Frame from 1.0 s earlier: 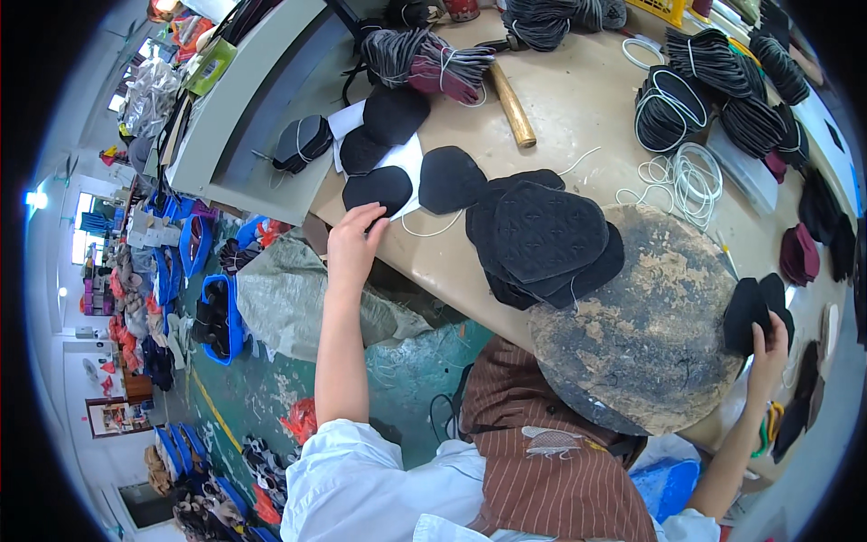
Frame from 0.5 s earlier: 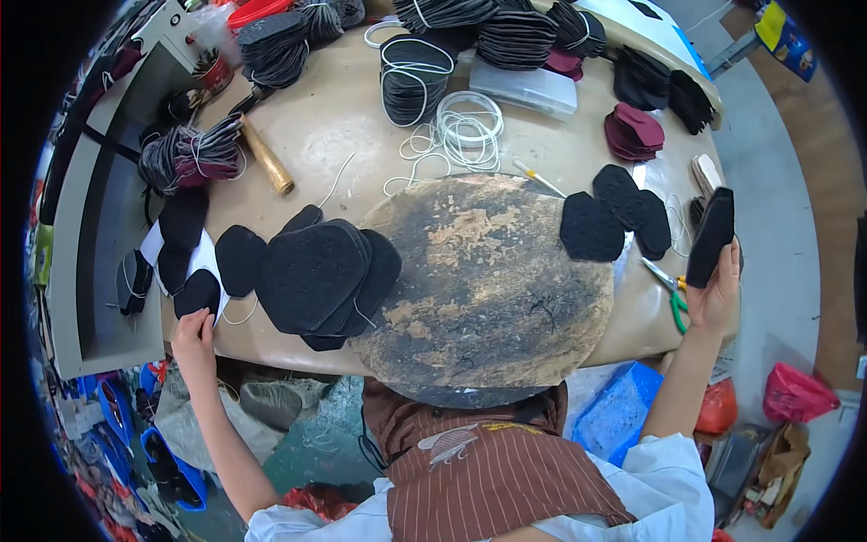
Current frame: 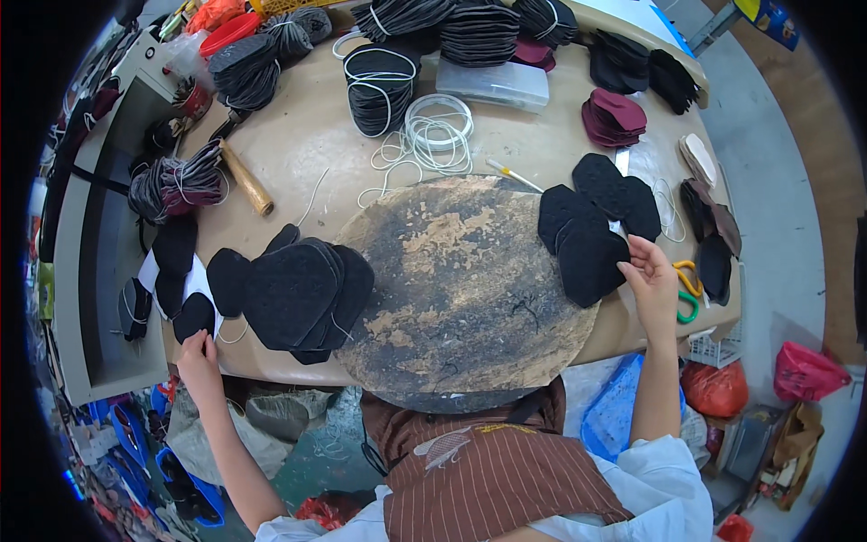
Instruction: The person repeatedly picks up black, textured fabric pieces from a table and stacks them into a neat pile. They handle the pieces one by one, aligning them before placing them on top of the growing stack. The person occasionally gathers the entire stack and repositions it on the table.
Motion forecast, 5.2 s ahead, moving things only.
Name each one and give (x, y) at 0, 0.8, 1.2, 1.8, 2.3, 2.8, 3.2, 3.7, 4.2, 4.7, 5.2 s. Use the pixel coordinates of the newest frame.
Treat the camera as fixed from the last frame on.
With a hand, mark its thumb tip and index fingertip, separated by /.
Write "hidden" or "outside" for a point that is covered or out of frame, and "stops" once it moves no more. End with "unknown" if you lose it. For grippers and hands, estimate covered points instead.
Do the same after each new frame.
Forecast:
black textured fabric piece: (591, 262) (608, 306) (580, 317) (590, 300) (612, 289) (527, 345) (483, 353) (482, 354) (481, 354) (493, 378) (315, 275)
black textured fabric piece: (194, 317) (193, 317) (195, 317) (152, 365) (520, 369) (466, 354) hidden hidden hidden hidden hidden
stack of black fabric pieces: (303, 295) (303, 295) (303, 295) (303, 295) (303, 295) (303, 295) (303, 295) (303, 295) (303, 295) (303, 295) (323, 286)
left hand: (205, 337)/(201, 330) (204, 336)/(200, 332) (203, 337)/(200, 333) (142, 378)/(139, 372) (509, 349)/(505, 319) (452, 419)/(449, 390) (453, 422)/(453, 396) (447, 428)/(428, 399) (486, 427)/(477, 371) (354, 395)/(343, 373) (237, 286)/(278, 286)
right hand: (622, 266)/(629, 237) (645, 298)/(646, 258) (598, 306)/(596, 273) (616, 289)/(616, 281) (636, 289)/(638, 269) (553, 335)/(548, 318) (493, 339)/(494, 326) (492, 341)/(494, 327) (509, 343)/(519, 338) (530, 363)/(541, 315) (311, 276)/(326, 239)

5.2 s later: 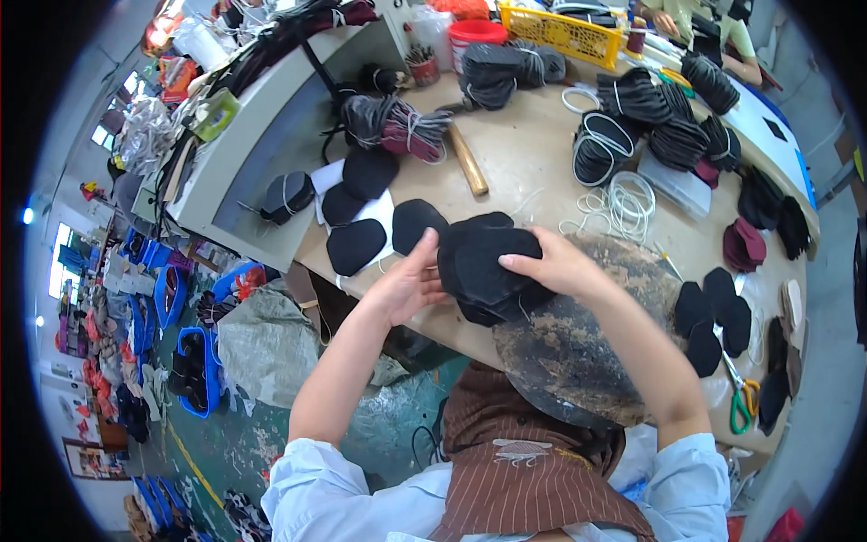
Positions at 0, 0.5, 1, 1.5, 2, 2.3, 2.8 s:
stack of black fabric pieces: (488, 278) (503, 326) (506, 338) (505, 311) (562, 332) (557, 332) (555, 330)
black textured fabric piece: hidden (502, 271) (499, 276) (566, 359) hidden hidden hidden
black textured fabric piece: (485, 222) (485, 222) (485, 222) (485, 222) (582, 275) hidden hidden
left hand: (426, 238)/(448, 259) (500, 341)/(471, 283) (502, 348)/(469, 287) (515, 345)/(461, 278) (529, 408)/(531, 279) (521, 406)/(516, 276) (536, 394)/(524, 276)
right hand: (500, 262)/(512, 243) (510, 358)/(519, 288) (475, 251)/(490, 220) (594, 322)/(592, 303) (568, 372)/(636, 296) (569, 392)/(607, 289) (563, 389)/(588, 286)

